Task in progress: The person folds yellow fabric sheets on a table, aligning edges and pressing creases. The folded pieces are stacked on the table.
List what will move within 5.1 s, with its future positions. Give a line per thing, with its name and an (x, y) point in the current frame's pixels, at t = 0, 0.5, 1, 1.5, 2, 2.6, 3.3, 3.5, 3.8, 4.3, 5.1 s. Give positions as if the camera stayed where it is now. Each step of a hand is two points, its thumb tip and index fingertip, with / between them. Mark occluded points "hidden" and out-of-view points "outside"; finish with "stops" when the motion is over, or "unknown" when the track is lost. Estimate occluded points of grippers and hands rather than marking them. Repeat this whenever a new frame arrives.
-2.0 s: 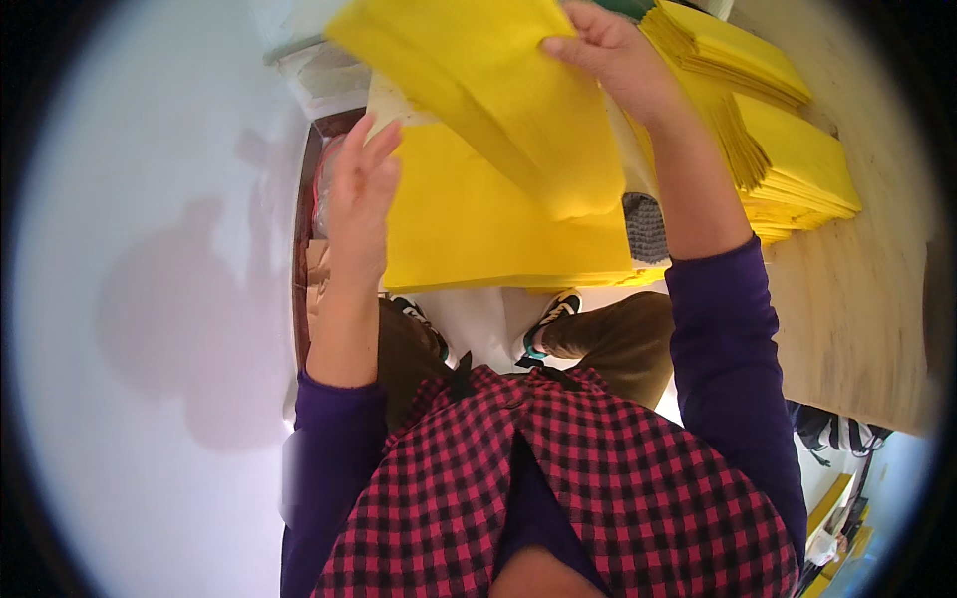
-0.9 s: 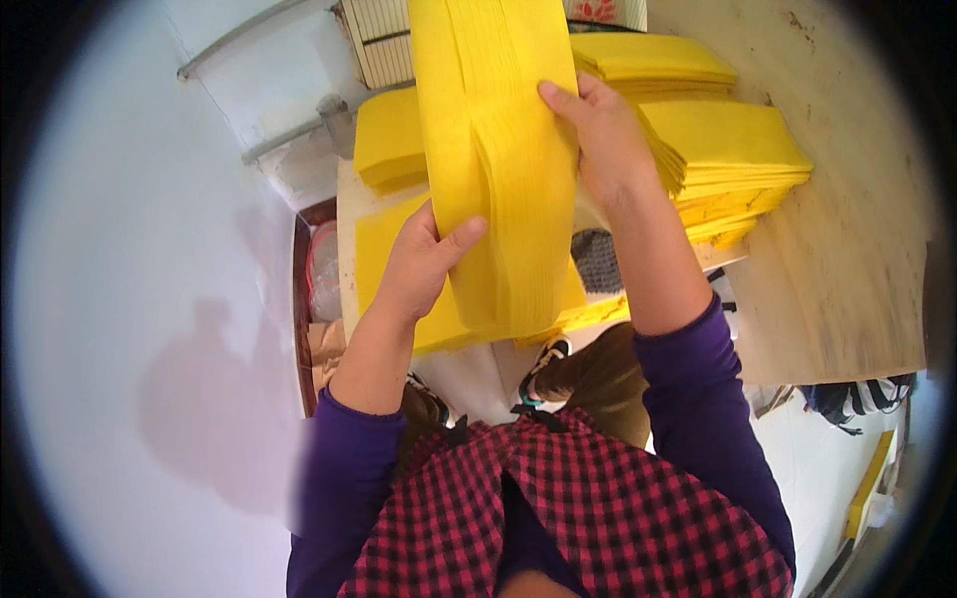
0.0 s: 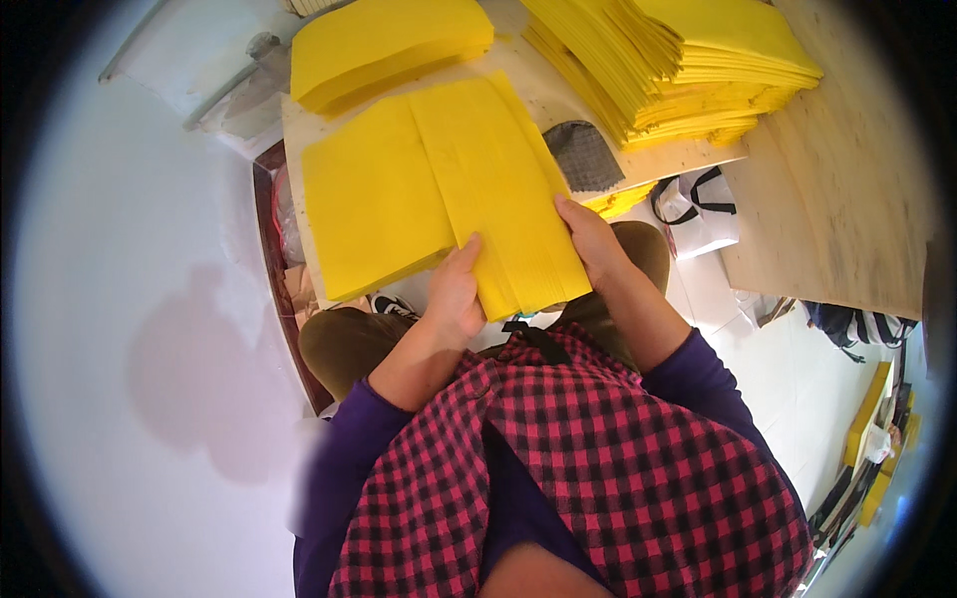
folded yellow fabric bundle: (490, 191) (489, 190) (487, 165) (488, 204) (488, 203) (486, 208) (494, 202) (506, 206) (539, 213) (596, 190) outside
left hand: (474, 234)/(494, 228) (477, 251)/(493, 251) (532, 231)/(535, 192) (537, 173)/(516, 132) (515, 121)/(489, 97) (501, 107)/(476, 83) (524, 156)/(541, 146) (536, 190)/(555, 183) (510, 171)/(522, 164) (435, 150)/(431, 139) outside
right hand: (554, 194)/(531, 202) (538, 219)/(523, 218) (534, 229)/(525, 233) (527, 237)/(519, 241) (528, 237)/(517, 241) (532, 262)/(520, 267) (556, 291)/(541, 293) (575, 279)/(562, 283) (626, 262)/(621, 255) (728, 218)/(722, 201) unknown

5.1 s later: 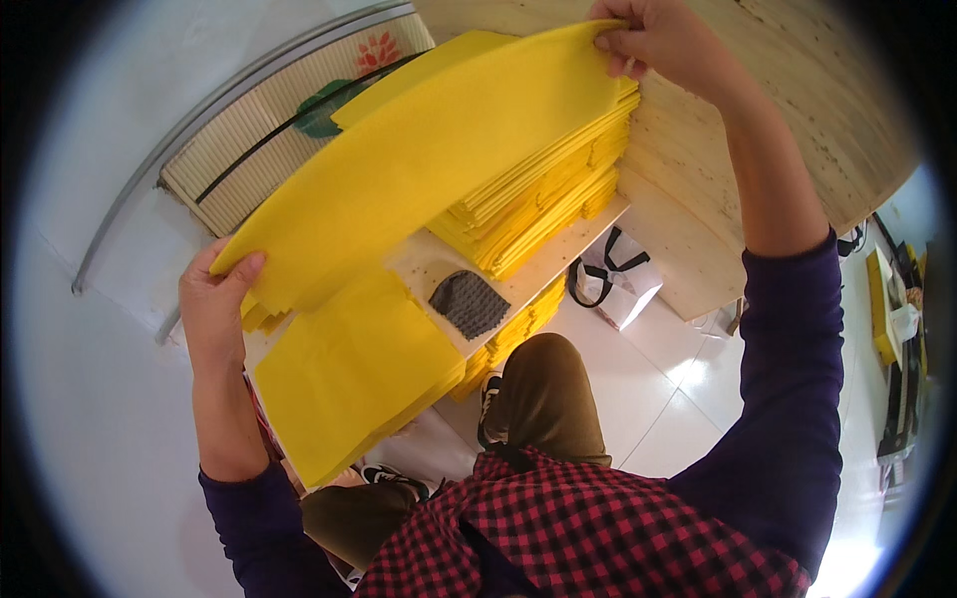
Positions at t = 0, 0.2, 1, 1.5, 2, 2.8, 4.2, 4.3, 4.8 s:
folded yellow fabric bundle: (419, 157) (397, 107) (505, 115) (514, 115) stops
left hand: (254, 251)/(250, 240) (252, 200)/(247, 191) (416, 203)/(433, 170) (435, 206)/(451, 174) (443, 203)/(455, 164) (405, 139)/(401, 132) (267, 506)/(257, 494) (269, 509)/(259, 497) (276, 505)/(268, 492)
right hand: (617, 43)/(610, 46) (590, 8)/(590, 8) (631, 84)/(610, 73) (636, 75)/(610, 67) (651, 75)/(634, 67) (618, 231)/(611, 222) (468, 310)/(476, 302) (468, 310)/(476, 303) (478, 299)/(479, 297)

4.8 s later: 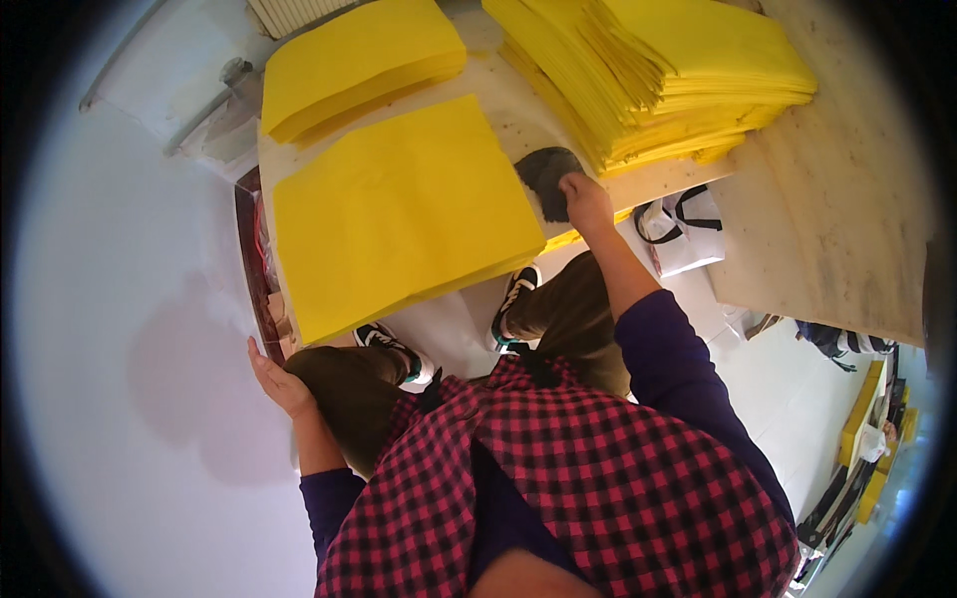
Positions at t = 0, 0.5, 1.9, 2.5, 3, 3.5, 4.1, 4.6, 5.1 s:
dark gray textured cloth: (549, 178) (543, 184) (482, 197) stops
left hand: (258, 358)/(251, 338) (262, 357)/(254, 337) (345, 295)/(338, 272) (359, 293)/(349, 269) (360, 294)/(351, 270) (316, 270)/(313, 261) (297, 208)/(295, 204) stops
right hand: (563, 184)/(563, 183) (566, 186)/(565, 181) (507, 227)/(505, 213) (439, 170)/(423, 180) (524, 97)/(511, 95) (481, 174)/(481, 166) (473, 130)/(474, 122) (474, 122)/(476, 113) (472, 128)/(476, 123)

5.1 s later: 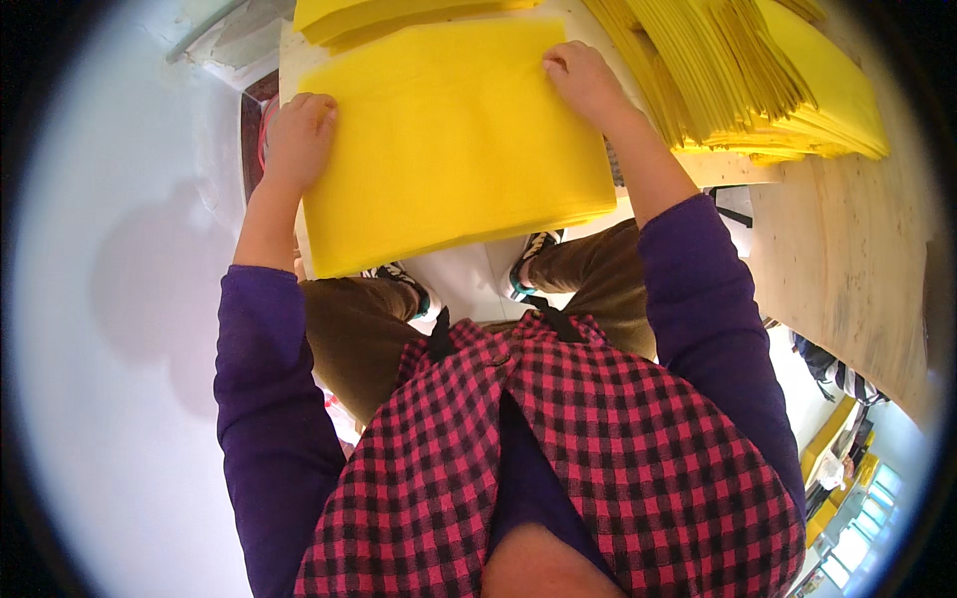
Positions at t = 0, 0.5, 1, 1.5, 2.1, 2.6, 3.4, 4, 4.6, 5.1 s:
left hand: (330, 110)/(328, 109) (332, 125)/(331, 120) (331, 135)/(329, 127) (327, 143)/(326, 137) (321, 157)/(323, 148) (321, 183)/(322, 174) (319, 182)/(317, 172) (332, 150)/(327, 146) (326, 170)/(327, 164) (330, 191)/(330, 183)
right hand: (548, 64)/(550, 59) (552, 79)/(550, 71) (558, 85)/(559, 72) (562, 96)/(564, 83) (570, 111)/(571, 96) (571, 130)/(570, 117) (571, 124)/(570, 109) (544, 80)/(544, 67) (561, 112)/(558, 98) (562, 131)/(562, 114)

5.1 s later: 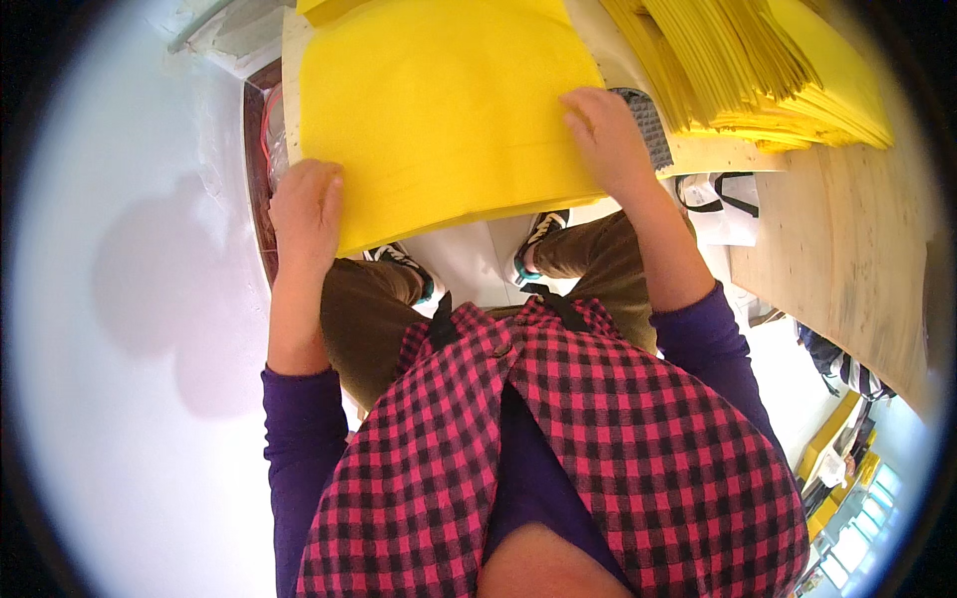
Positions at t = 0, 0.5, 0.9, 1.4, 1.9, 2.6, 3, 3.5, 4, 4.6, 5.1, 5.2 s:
left hand: (333, 170)/(333, 163) (336, 167)/(335, 163) (331, 171)/(330, 165) (331, 156)/(329, 151) (353, 198)/(337, 160) (353, 213)/(341, 179) stops
right hand: (568, 111)/(567, 95) (564, 115)/(565, 97) (565, 115)/(566, 97) (560, 94)/(561, 77) (569, 136)/(577, 100) (566, 156)/(576, 119) (620, 123)/(623, 101) (606, 114)/(611, 102) (600, 114)/(604, 101) (601, 117)/(604, 104) (603, 101)/(605, 86) (603, 97)/(604, 84)

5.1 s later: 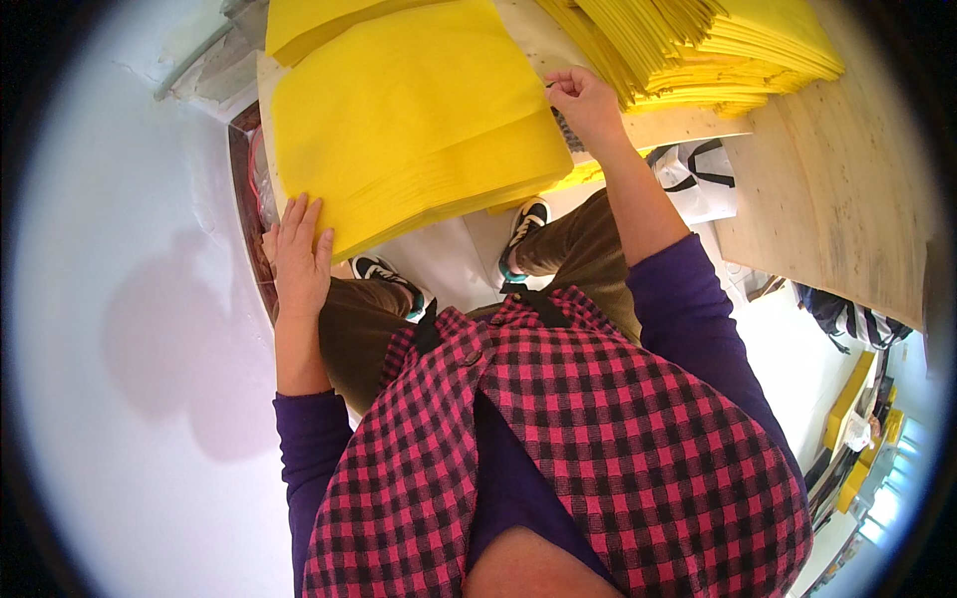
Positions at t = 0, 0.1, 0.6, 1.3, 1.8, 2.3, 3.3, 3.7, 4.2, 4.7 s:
right hand: (548, 93)/(549, 80) (547, 90)/(547, 78) (543, 99)/(545, 87) (546, 112)/(549, 96) (553, 92)/(558, 82) (538, 84)/(542, 76) (560, 100)/(555, 88) (554, 114)/(548, 101) (548, 133)/(552, 110) (546, 164)/(550, 126)

